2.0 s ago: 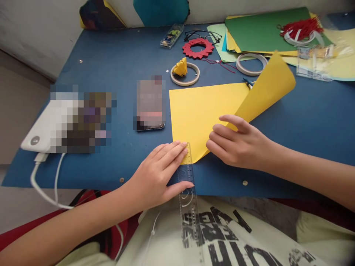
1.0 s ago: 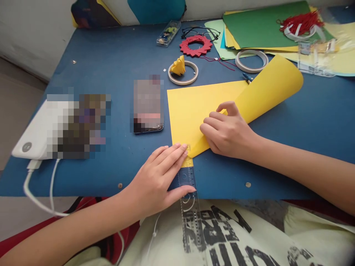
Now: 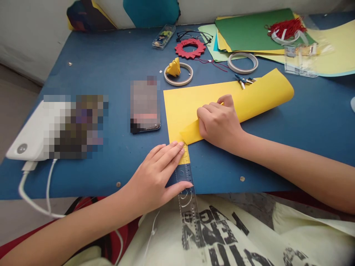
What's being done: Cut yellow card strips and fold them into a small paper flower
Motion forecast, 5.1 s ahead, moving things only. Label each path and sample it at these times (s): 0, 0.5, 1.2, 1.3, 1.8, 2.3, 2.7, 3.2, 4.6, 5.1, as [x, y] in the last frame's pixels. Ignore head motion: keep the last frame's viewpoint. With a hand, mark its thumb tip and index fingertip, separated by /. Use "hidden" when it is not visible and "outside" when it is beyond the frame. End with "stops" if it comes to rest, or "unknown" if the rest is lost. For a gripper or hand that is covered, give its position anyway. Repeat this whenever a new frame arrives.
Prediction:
large yellow card sheet: [214, 100] [219, 115] [224, 117] [224, 117] [224, 117] [224, 117] [224, 117] [224, 117] [212, 121] [213, 119]
clear plastic ruler: [186, 195] [174, 201] [182, 148] [182, 145] [171, 181] [189, 141] stops
left hand: [188, 182]/[186, 151] [181, 217]/[176, 163] [161, 154]/[150, 163] [165, 151]/[157, 160] [179, 144]/[188, 162] [165, 150]/[187, 141] [162, 154]/[187, 145] [157, 154]/[187, 146] [171, 160]/[187, 146] [172, 159]/[187, 146]
right hand: [206, 115]/[202, 122] [220, 143]/[223, 147] [215, 150]/[204, 141] [207, 152]/[201, 141] [213, 157]/[185, 144] [206, 144]/[196, 128] [203, 151]/[197, 137] [186, 168]/[190, 156] [191, 159]/[193, 154] [187, 164]/[186, 159]

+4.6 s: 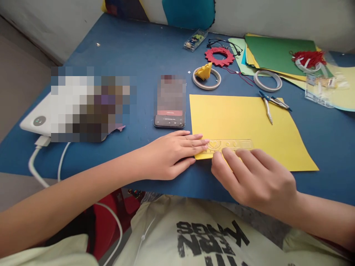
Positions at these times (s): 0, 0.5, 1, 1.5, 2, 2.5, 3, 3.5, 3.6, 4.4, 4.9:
large yellow card sheet: [247, 130] [250, 128] [245, 127] [246, 128] [245, 126] [242, 126] stops
left hand: [195, 161]/[211, 149] [194, 160]/[210, 150] [179, 154]/[210, 148] [179, 157]/[209, 149] [178, 157]/[210, 148] [178, 158]/[209, 149] [179, 158]/[208, 149] [180, 157]/[209, 148] [180, 157]/[209, 148] [180, 157]/[209, 149] [184, 156]/[209, 150]
right hand: [214, 163]/[218, 159] [209, 167]/[210, 162] [211, 171]/[208, 163] [208, 166]/[206, 164] [207, 170]/[204, 163] [206, 166]/[204, 166] [207, 166]/[204, 164] [209, 164]/[208, 156] [210, 164]/[208, 156] [209, 166]/[207, 156] [206, 163]/[207, 162]

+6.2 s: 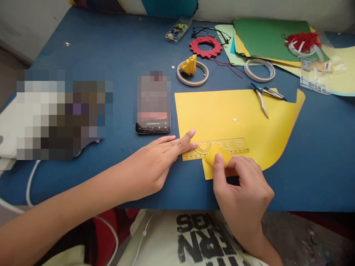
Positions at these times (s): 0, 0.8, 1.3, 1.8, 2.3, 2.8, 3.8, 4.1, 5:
small yellow card piece: [217, 155] [210, 165] [211, 165] [207, 163] [227, 137] [201, 115] [220, 113] [221, 114] [225, 114]
left hand: [166, 159]/[198, 144] [159, 165]/[181, 152] [26, 161]/[59, 144] unknown
right hand: [218, 157]/[222, 176] [210, 169]/[207, 165] [211, 170]/[208, 167] [212, 170]/[209, 166] [237, 153]/[229, 132] [220, 113]/[206, 109] [231, 124]/[224, 125] [228, 118]/[231, 109] [232, 113]/[229, 117]

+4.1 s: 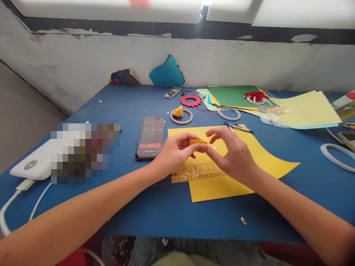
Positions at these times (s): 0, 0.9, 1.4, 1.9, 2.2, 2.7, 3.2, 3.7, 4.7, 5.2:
small yellow card piece: [197, 142] [201, 142] [202, 145] [204, 144] [202, 146] [199, 152] [201, 145] [203, 142] [203, 143] [200, 141]
left hand: [204, 142]/[202, 141] [202, 142]/[204, 146] [201, 148]/[202, 157] [205, 151]/[205, 158] [208, 155]/[200, 164] [204, 158]/[197, 167] [206, 155]/[200, 163] [203, 146]/[200, 156] [198, 143]/[198, 146] [193, 144]/[194, 146]
right hand: [202, 144]/[205, 139] [205, 141]/[205, 144] [207, 142]/[206, 147] [203, 146]/[204, 149] [203, 147]/[205, 151] [201, 151]/[206, 157] [203, 147]/[209, 155] [204, 146]/[209, 156] [209, 137]/[208, 152] [204, 143]/[202, 144]

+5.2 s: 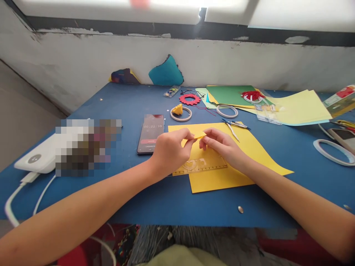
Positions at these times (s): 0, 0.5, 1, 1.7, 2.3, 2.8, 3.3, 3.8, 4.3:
small yellow card piece: [199, 136] [202, 141] [201, 146] [194, 138] [195, 138] [197, 138] [198, 137] stops
left hand: [193, 139]/[193, 140] [205, 144]/[201, 144] [203, 144]/[205, 150] [200, 137]/[200, 139] [199, 136]/[200, 139] [200, 136]/[202, 142] [205, 142]/[206, 143] [203, 141]/[205, 143] [202, 142]/[204, 148]
right hand: [202, 137]/[201, 139] [205, 144]/[205, 146] [203, 145]/[208, 151] [204, 144]/[197, 142] [198, 148]/[197, 142] [203, 141]/[202, 142] stops

